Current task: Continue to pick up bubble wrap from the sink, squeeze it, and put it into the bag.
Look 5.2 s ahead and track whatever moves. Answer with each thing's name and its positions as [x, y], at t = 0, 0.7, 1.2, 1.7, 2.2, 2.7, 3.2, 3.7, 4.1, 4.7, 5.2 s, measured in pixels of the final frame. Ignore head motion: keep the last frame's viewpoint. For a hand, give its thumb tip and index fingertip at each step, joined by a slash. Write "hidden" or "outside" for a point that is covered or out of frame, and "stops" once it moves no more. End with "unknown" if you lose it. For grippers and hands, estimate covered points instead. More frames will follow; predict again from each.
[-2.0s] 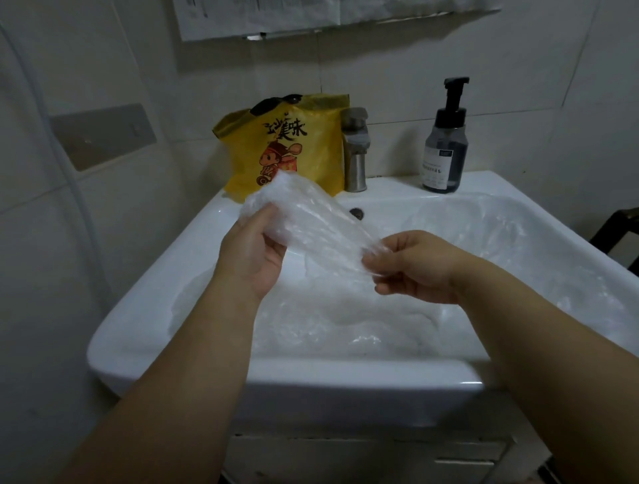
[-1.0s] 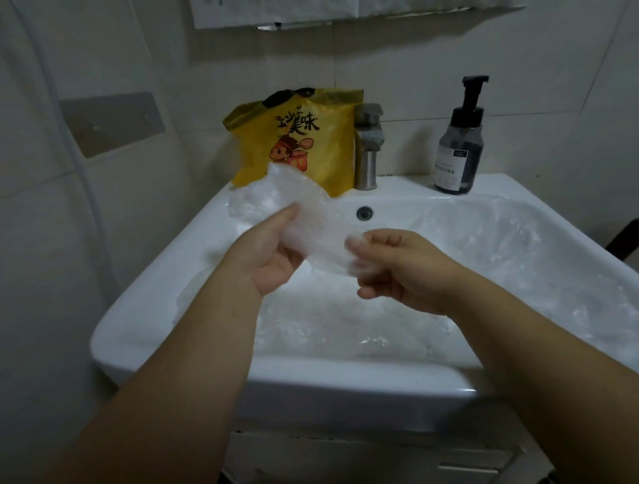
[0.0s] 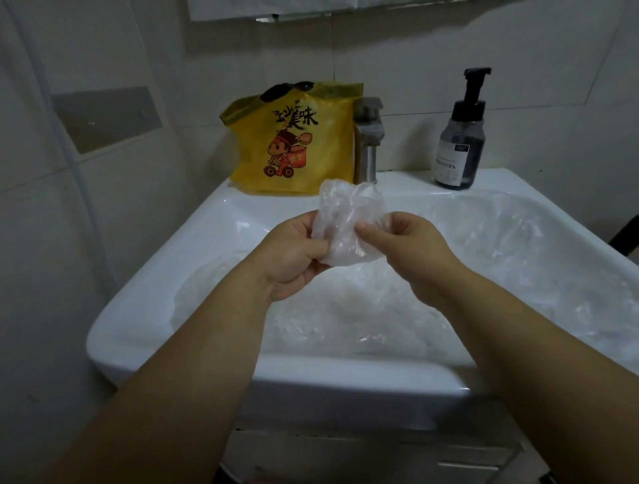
clear bubble wrap piece: [349, 222] [338, 244] [352, 231] [363, 244] [358, 255] [333, 215] [351, 227] [362, 235] [361, 236] [360, 241] [356, 241]
left hand: [333, 256]/[353, 219] [331, 219]/[335, 218] [331, 231]/[342, 215] [326, 232]/[345, 236] [351, 252]/[349, 234] [374, 215]/[385, 224] [326, 206]/[334, 213] [338, 233]/[343, 226] [319, 217]/[338, 224] [347, 256]/[348, 229] [345, 247]/[344, 221]
right hand: [353, 219]/[362, 227] [346, 226]/[363, 215] [363, 231]/[357, 219] [393, 226]/[386, 228] [361, 259]/[361, 264] [345, 237]/[339, 248] [371, 226]/[364, 226] [383, 229]/[378, 219] [392, 203]/[382, 225] [376, 208]/[370, 230] [373, 250]/[369, 222]

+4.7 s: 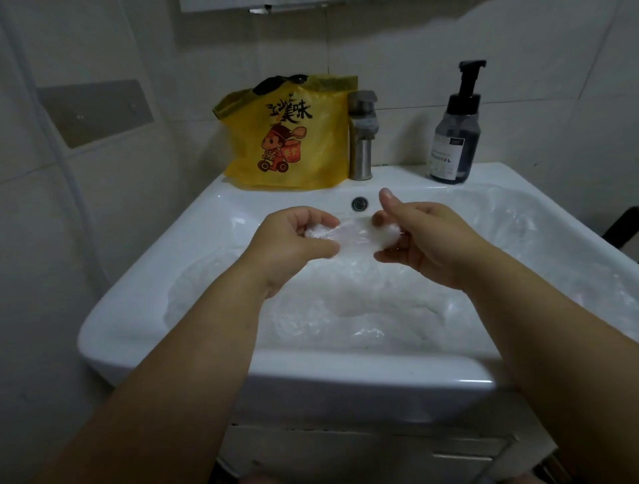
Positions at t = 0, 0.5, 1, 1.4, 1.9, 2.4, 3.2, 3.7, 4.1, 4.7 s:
clear bubble wrap piece: [354, 236] [350, 236] [351, 219] [353, 218] [346, 220] [337, 213] [322, 223] [329, 232] [332, 229] [340, 174]
left hand: [342, 250]/[342, 223] [339, 241]/[338, 215] [327, 209]/[335, 221] [330, 223]/[340, 213] [322, 214]/[339, 213] [325, 195]/[323, 192] [316, 180]/[310, 196] [312, 184]/[311, 217] [312, 178]/[309, 213] [316, 169]/[324, 180]
right hand: [370, 202]/[364, 224] [367, 244]/[363, 216] [374, 213]/[367, 224] [377, 220]/[365, 214] [369, 218]/[362, 227] [360, 227]/[359, 244] [336, 237]/[334, 255] [345, 239]/[345, 255] [347, 233]/[350, 251] [368, 175]/[368, 193]

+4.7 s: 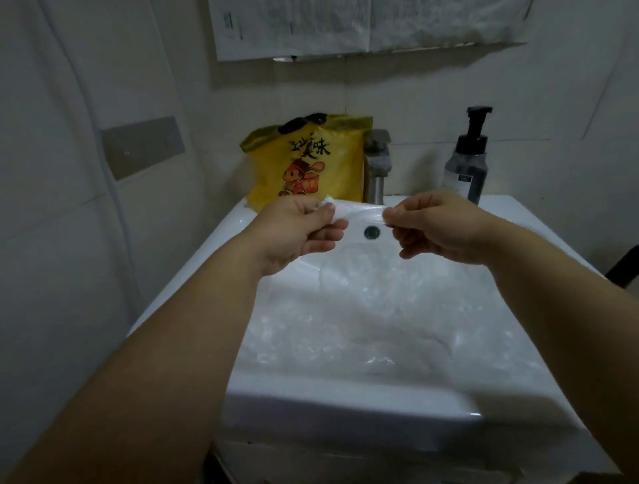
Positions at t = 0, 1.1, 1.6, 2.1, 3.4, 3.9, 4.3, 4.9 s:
clear bubble wrap piece: hidden hidden hidden hidden hidden hidden [293, 269] [384, 230]
left hand: [334, 206]/[341, 216] [293, 119]/[289, 130] [295, 95]/[302, 98] [332, 185]/[337, 181] [306, 118]/[311, 85] [304, 254]/[301, 229] [292, 251]/[295, 247] [372, 217]/[372, 222]
right hand: [381, 213]/[381, 229] [332, 92]/[329, 99] [342, 99]/[337, 107] [379, 190]/[376, 199] [337, 116]/[330, 99] [328, 212]/[320, 202] [305, 253]/[310, 232] [386, 225]/[375, 218]

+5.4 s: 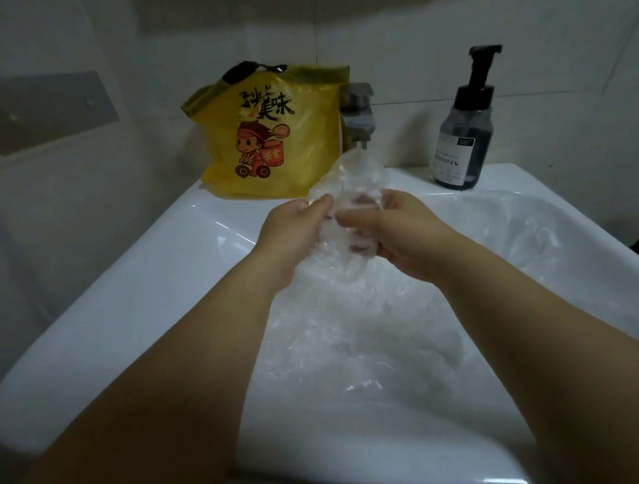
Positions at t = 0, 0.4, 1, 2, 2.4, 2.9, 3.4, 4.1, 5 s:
clear bubble wrap piece: [349, 205] [370, 213] [346, 225] [347, 231] [353, 210] [347, 204] [358, 211] [347, 234] [346, 201]
left hand: [330, 192]/[325, 217] [360, 239]/[330, 207] [298, 183]/[297, 191] [328, 181]/[313, 220] [316, 198]/[322, 203] [314, 183]/[316, 200] [305, 196]/[306, 161] [313, 239]/[299, 189] [285, 190]/[279, 200]
right hand: [335, 205]/[334, 207] [359, 177]/[366, 153] [352, 221]/[371, 183] [386, 154]/[374, 193] [374, 185]/[380, 160] [368, 191]/[374, 162] [373, 217]/[376, 176] [387, 237]/[385, 193] [400, 170]/[402, 170]

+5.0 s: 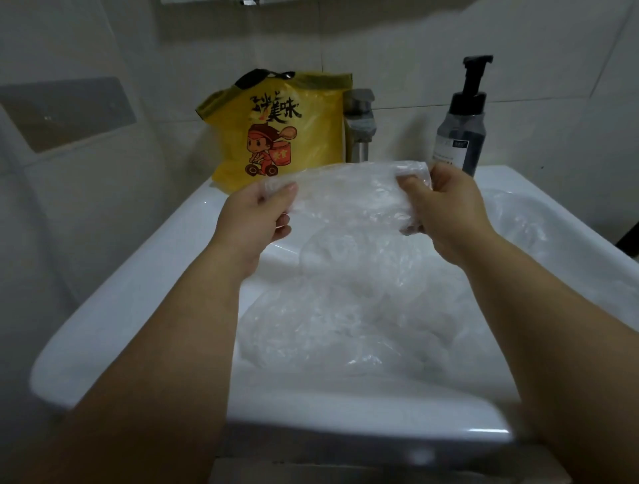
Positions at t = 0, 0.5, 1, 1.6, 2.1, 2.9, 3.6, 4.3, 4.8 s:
clear bubble wrap piece: [349, 196] [360, 218] [355, 188] [388, 156] [394, 177] [345, 209] [314, 226] [343, 199] [343, 243]
left hand: [294, 185]/[289, 194] [366, 259]/[348, 207] [354, 241]/[350, 223] [358, 226]/[356, 227] [364, 252]/[364, 260] [330, 210]/[334, 205] [310, 216]/[315, 216] [327, 224]/[343, 193] [345, 208]/[350, 214]
right hand: [399, 168]/[400, 168] [365, 189]/[371, 177] [357, 192]/[351, 188] [365, 166]/[345, 175] [371, 158]/[352, 174] [358, 200]/[351, 198] [327, 250]/[300, 210] [331, 194]/[351, 196] [329, 236]/[351, 188]

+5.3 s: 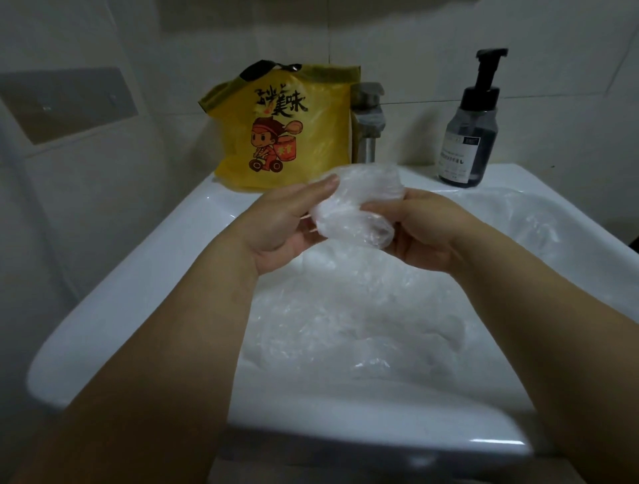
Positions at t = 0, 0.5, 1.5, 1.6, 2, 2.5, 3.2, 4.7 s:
clear bubble wrap piece: [357, 206] [353, 203] [349, 209] [343, 207] [365, 204] [355, 208] [336, 197] [351, 196]
left hand: [336, 187]/[346, 191] [330, 215]/[332, 199] [328, 217]/[343, 202] [335, 188]/[340, 196] [336, 206]/[342, 202] [327, 204]/[342, 193] [339, 211]/[333, 179] [332, 192]/[337, 196]
right hand: [356, 207]/[348, 193] [362, 213]/[346, 196] [365, 203]/[356, 203] [363, 211]/[356, 200] [376, 168]/[368, 171] [372, 180]/[359, 187] [356, 206]/[350, 202] [372, 192]/[364, 192]

